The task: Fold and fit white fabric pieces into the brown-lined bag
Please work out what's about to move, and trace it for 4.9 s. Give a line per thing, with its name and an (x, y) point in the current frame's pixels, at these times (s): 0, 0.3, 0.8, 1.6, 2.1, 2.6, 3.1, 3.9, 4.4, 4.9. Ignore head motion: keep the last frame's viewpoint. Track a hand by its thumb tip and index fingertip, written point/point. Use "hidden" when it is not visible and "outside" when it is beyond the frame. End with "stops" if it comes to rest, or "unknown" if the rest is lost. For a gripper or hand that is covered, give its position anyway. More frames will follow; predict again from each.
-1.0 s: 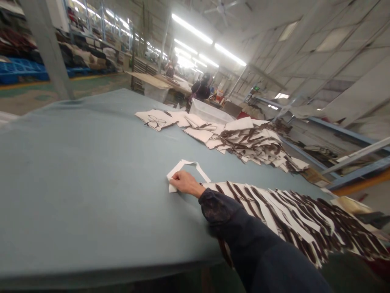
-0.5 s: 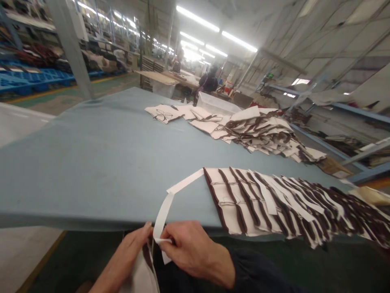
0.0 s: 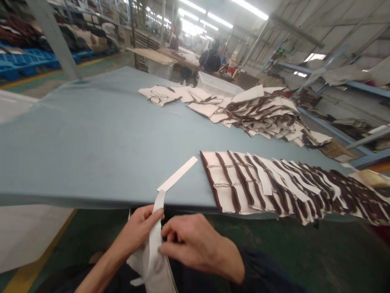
white fabric bag with brown lining: (155, 269) (148, 270) outside outside outside outside outside outside outside outside
white fabric strip: (155, 232) (146, 235) (132, 275) outside outside hidden outside outside outside outside
white fabric strip: (178, 174) (176, 176) (176, 177) (175, 183) stops
left hand: (170, 209)/(160, 223) (162, 213)/(151, 229) unknown
right hand: (158, 246)/(162, 239) (160, 181)/(165, 182) (167, 180)/(165, 185) unknown

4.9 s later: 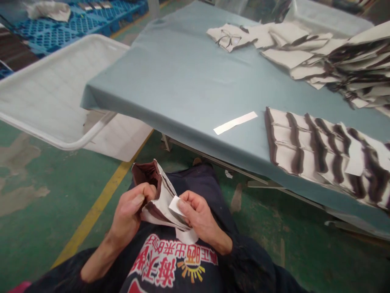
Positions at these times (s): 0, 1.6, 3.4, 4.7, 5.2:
white fabric bag with brown lining: (155, 195) (128, 208) (152, 205) (165, 213) (170, 217)
white fabric strip: (182, 218) (165, 205) (164, 198) (153, 206) (156, 223)
left hand: (152, 190)/(145, 207) (138, 194)/(136, 213) (156, 188)/(156, 202) (147, 193)/(149, 197) (151, 197)/(151, 208)
right hand: (175, 199)/(179, 209) (157, 196)/(167, 209) (162, 193)/(173, 199) (151, 170)/(150, 171) (150, 205)/(172, 202)

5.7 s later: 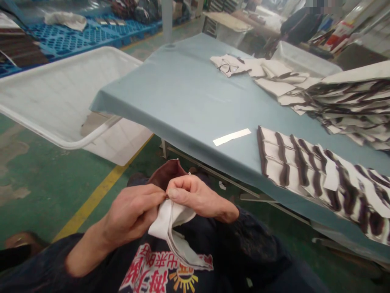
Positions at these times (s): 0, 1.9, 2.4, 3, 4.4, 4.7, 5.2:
white fabric bag with brown lining: (178, 213) (163, 194) (166, 202) (176, 226) (167, 230) stops
white fabric strip: (161, 220) (170, 218) (120, 189) hidden hidden hidden hidden
left hand: (159, 204)/(161, 207) (165, 218)/(131, 239) (133, 161)/(129, 176) (176, 197)/(169, 208) (159, 185)/(154, 204) (153, 190)/(155, 202) (154, 193)/(151, 206)

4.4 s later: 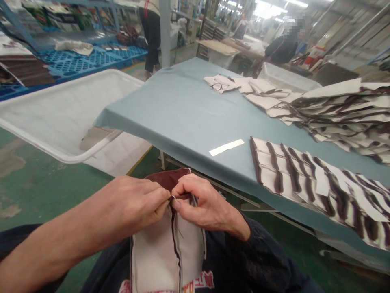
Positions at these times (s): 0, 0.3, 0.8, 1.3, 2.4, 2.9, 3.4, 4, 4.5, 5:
white fabric bag with brown lining: (168, 238) (167, 239) (167, 239) (167, 239) (172, 233) (174, 229) (174, 231) (159, 242) (161, 239) (161, 229)
left hand: (160, 195)/(155, 213) (155, 199)/(156, 211) (156, 202)/(153, 214) (162, 212)/(145, 224) (169, 196)/(170, 205) (163, 193)/(169, 207) unknown
right hand: (172, 201)/(179, 207) (167, 208)/(175, 209) (159, 214)/(174, 212) (162, 213)/(170, 214) (179, 202)/(184, 201) (177, 204)/(188, 201) (182, 213)/(187, 211) (167, 222)/(169, 225) (168, 220)/(177, 215) (173, 228)/(185, 212)

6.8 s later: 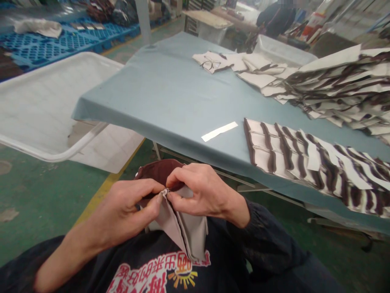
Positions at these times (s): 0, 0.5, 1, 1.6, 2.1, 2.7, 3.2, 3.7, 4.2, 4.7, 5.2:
white fabric bag with brown lining: (175, 212) (173, 214) (175, 213) (179, 207) (176, 209) (170, 210) (166, 213) (160, 212) (167, 206) (168, 207) (168, 212)
left hand: (158, 193)/(165, 201) (158, 201)/(153, 218) (164, 202)/(153, 216) (166, 191)/(169, 203) (156, 195)/(152, 204) (151, 193)/(157, 200) (147, 205)/(165, 206) (149, 205)/(138, 226) (155, 200)/(148, 218) (162, 207)/(149, 229) (144, 184)/(123, 206)
right hand: (170, 194)/(168, 193) (162, 209)/(174, 206) (165, 204)/(178, 203) (179, 189)/(174, 195) (171, 191)/(169, 195) (162, 195)/(166, 194) (159, 202)/(163, 202) (162, 208)/(159, 210) (170, 198)/(164, 208) (153, 191)/(158, 195) (182, 177)/(184, 178)

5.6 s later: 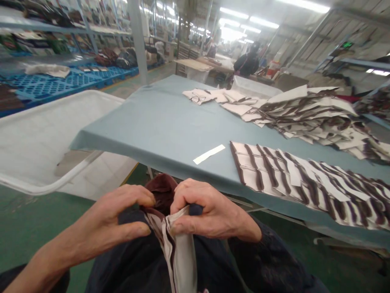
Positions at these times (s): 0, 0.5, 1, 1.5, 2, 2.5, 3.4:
white fabric bag with brown lining: (172, 236) (170, 249) (173, 243) (173, 240) (175, 243) (175, 247) (166, 258)
left hand: (151, 221)/(150, 214) (159, 221)/(163, 234) (162, 221)/(161, 245) (162, 216)/(158, 239) (169, 216)/(162, 242) (166, 224)/(157, 245) (151, 234)/(144, 250)
right hand: (157, 233)/(173, 227) (154, 242)/(170, 226) (155, 252)/(175, 223) (163, 225)/(172, 220) (173, 225)/(179, 225) (170, 229)/(177, 227) (157, 234)/(165, 233)

